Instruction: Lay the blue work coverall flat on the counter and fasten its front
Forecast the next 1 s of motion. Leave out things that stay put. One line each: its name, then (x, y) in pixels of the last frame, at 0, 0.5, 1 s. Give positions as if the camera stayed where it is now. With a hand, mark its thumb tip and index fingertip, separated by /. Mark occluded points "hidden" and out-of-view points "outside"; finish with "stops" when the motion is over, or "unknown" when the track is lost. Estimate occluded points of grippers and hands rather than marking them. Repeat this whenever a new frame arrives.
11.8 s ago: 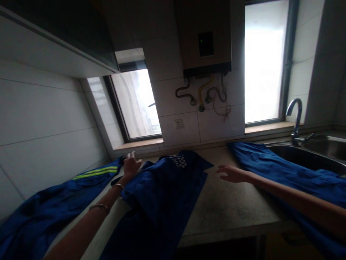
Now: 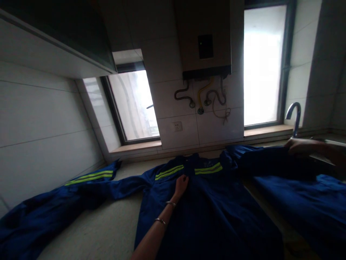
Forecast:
left hand: (187, 177)/(188, 181) (187, 176)/(188, 179) (196, 188)/(192, 179)

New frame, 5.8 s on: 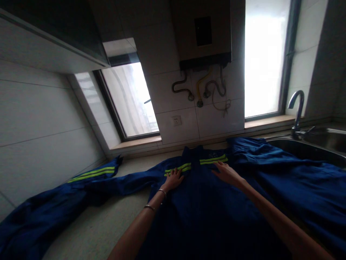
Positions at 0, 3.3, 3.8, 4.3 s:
blue work coverall with yellow-green chest stripes: (204, 202) (202, 196) stops
right hand: (213, 173)/(214, 165) (207, 163)/(207, 159) (204, 164)/(204, 160) (176, 189)/(173, 179)

